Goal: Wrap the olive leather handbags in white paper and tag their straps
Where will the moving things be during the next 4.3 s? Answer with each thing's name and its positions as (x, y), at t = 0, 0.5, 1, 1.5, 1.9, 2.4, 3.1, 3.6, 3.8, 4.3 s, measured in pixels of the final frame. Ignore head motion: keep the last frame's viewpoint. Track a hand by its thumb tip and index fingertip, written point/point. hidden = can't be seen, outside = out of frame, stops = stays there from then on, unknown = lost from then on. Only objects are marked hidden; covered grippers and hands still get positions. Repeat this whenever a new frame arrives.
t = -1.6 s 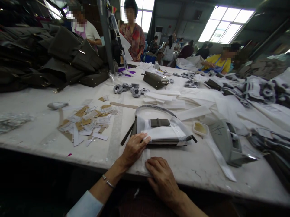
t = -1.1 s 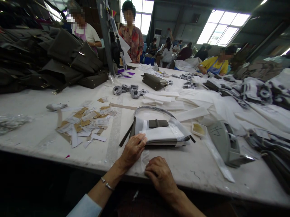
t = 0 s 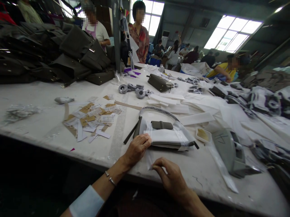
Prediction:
olive handbag with white wrapping: (163, 131) (162, 132) (162, 131) (163, 131) (163, 132) (162, 132) (160, 142) stops
strip of clear tape: (149, 159) (148, 135) (148, 128) (149, 126) (152, 127) (153, 131) (153, 131) (147, 134) (145, 134) (148, 133)
left hand: (147, 144)/(153, 141) (153, 149)/(151, 140) (147, 136)/(148, 141) (147, 136)/(148, 141) (151, 138)/(153, 135) (154, 147)/(157, 140) (148, 152)/(149, 146) stops
right hand: (156, 167)/(155, 170) (152, 132)/(152, 134) (151, 130)/(152, 132) (152, 130)/(152, 133) (151, 132)/(152, 135) (164, 125)/(163, 125) (190, 149)/(187, 149) (145, 139)/(140, 137) (148, 129)/(144, 125) (235, 144)/(231, 142)

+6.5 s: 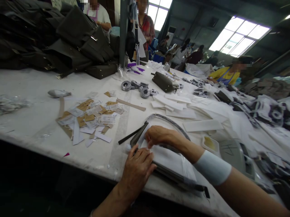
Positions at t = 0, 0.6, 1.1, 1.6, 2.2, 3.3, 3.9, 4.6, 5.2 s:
olive handbag with white wrapping: (163, 154) (166, 153) (168, 155) (175, 160) (171, 156) (178, 173) (178, 173) (174, 166) (174, 164)
strip of clear tape: (148, 145) (150, 140) (149, 143) (161, 170) stops
brown hang tag with string: hidden hidden hidden hidden hidden (134, 147) (184, 177) (168, 153) (162, 143)
left hand: (154, 162)/(155, 156) (155, 162)/(156, 157) (151, 160)/(155, 155) (152, 172)/(156, 166) (111, 110)/(110, 112) (148, 118)/(143, 123) (182, 157)/(178, 154) (140, 136)/(143, 138) (142, 136)/(144, 138)
right hand: (149, 148)/(150, 144) (154, 131)/(155, 127) (150, 139)/(150, 137) (155, 144)/(152, 139) (157, 150)/(153, 147) (152, 139)/(150, 126) (187, 131)/(178, 134) (164, 134)/(161, 134) (151, 139)/(150, 138)

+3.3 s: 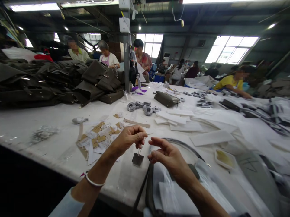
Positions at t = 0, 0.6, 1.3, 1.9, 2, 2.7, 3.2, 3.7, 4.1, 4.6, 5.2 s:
brown hang tag with string: (138, 159) (180, 183) (175, 169) (172, 162) (169, 162) (163, 151) (151, 151) (151, 153) (151, 155) (147, 160) (144, 155)
left hand: (147, 133)/(145, 138) (178, 165)/(177, 165) (147, 154)/(150, 156) (149, 154)/(151, 155) (148, 153)/(150, 154) (145, 145)/(145, 149) (145, 143)/(145, 146) (150, 148)/(153, 147) (147, 143)/(147, 147) (144, 145)/(145, 146) (143, 146)/(141, 140)
right hand: (152, 151)/(151, 140) (179, 141)/(174, 145) (170, 149)/(167, 150) (158, 155)/(157, 154) (160, 155)/(157, 154) (164, 152)/(162, 151) (147, 148)/(149, 152) (149, 149)/(148, 148) (147, 143)/(150, 145) (145, 144)/(148, 148) (143, 158)/(141, 143)

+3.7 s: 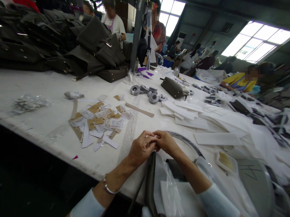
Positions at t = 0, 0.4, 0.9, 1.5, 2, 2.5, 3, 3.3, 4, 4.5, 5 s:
brown hang tag with string: (151, 143) (150, 145) (145, 149) (143, 144) (140, 144) (142, 173) (141, 160) stops
coiled wrapped strap: (154, 98) (154, 98) (154, 98) (154, 98) (154, 98) (154, 98) (154, 98) (154, 97) (171, 150) (163, 147) (173, 143)
left hand: (154, 142)/(157, 140) (151, 135)/(149, 138) (146, 136)/(147, 137) (146, 138)/(144, 130) (143, 137)/(141, 130) (152, 169)/(156, 156) (148, 111)/(152, 106) (152, 100)/(155, 99) (181, 145)/(174, 136) (145, 113)/(144, 110) (147, 113)/(147, 109)
right hand: (151, 141)/(150, 139) (152, 136)/(154, 137) (148, 136)/(150, 139) (144, 149)/(144, 134) (150, 140)/(146, 141) (156, 135)/(156, 142) (155, 133)/(155, 128) (156, 134)/(155, 128) (185, 125)/(184, 120) (169, 142)/(166, 140) (177, 137)/(176, 135)

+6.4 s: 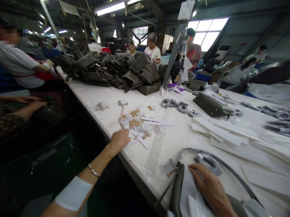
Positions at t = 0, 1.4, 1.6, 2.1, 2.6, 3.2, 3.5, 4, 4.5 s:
olive handbag with white wrapping: (217, 205) (217, 205) (217, 205) (217, 205) (217, 205) (217, 205) (217, 205) (221, 216) (220, 215)
coiled wrapped strap: (208, 163) (208, 163) (208, 163) (209, 163) (205, 164) (207, 163) (207, 165) (206, 163) (198, 155)
short brown cardboard tab: hidden (205, 168) (224, 186) (221, 168) (210, 164) (213, 168) (211, 166) (213, 165) (201, 142)
left hand: (128, 138)/(128, 136) (205, 169)/(196, 162) (223, 186)/(214, 180) (202, 155)/(200, 148) (199, 155)/(200, 153) (201, 153)/(203, 154) (202, 154)/(205, 154) (205, 144)/(195, 154) (201, 147)/(197, 148)
right hand: (191, 170)/(189, 169) (205, 178)/(200, 160) (237, 193)/(238, 197) (227, 172)/(226, 169) (217, 171)/(217, 172) (220, 165)/(217, 170) (214, 161)/(210, 163) (214, 158)/(208, 158) (211, 159)/(203, 156)

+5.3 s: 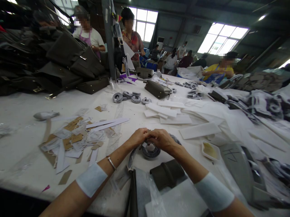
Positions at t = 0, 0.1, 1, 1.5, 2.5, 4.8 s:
olive handbag with white wrapping: (171, 188) (171, 188) (171, 194) (171, 197) (172, 198) (174, 198)
coiled wrapped strap: (150, 149) (150, 150) (151, 155) (153, 156) (146, 155) (149, 148)
short brown cardboard tab: (150, 136) (149, 136) (152, 145) (153, 145) hidden hidden
left hand: (152, 135)/(150, 137) (152, 133)/(149, 136) (152, 152)/(151, 150) (156, 155)/(151, 151) (151, 146)/(150, 145) (148, 142)/(145, 143)
right hand: (150, 139)/(145, 140) (150, 139)/(146, 138) (153, 147)/(152, 146) (154, 148)/(155, 147) (152, 149)/(147, 144) (270, 194)/(263, 191)

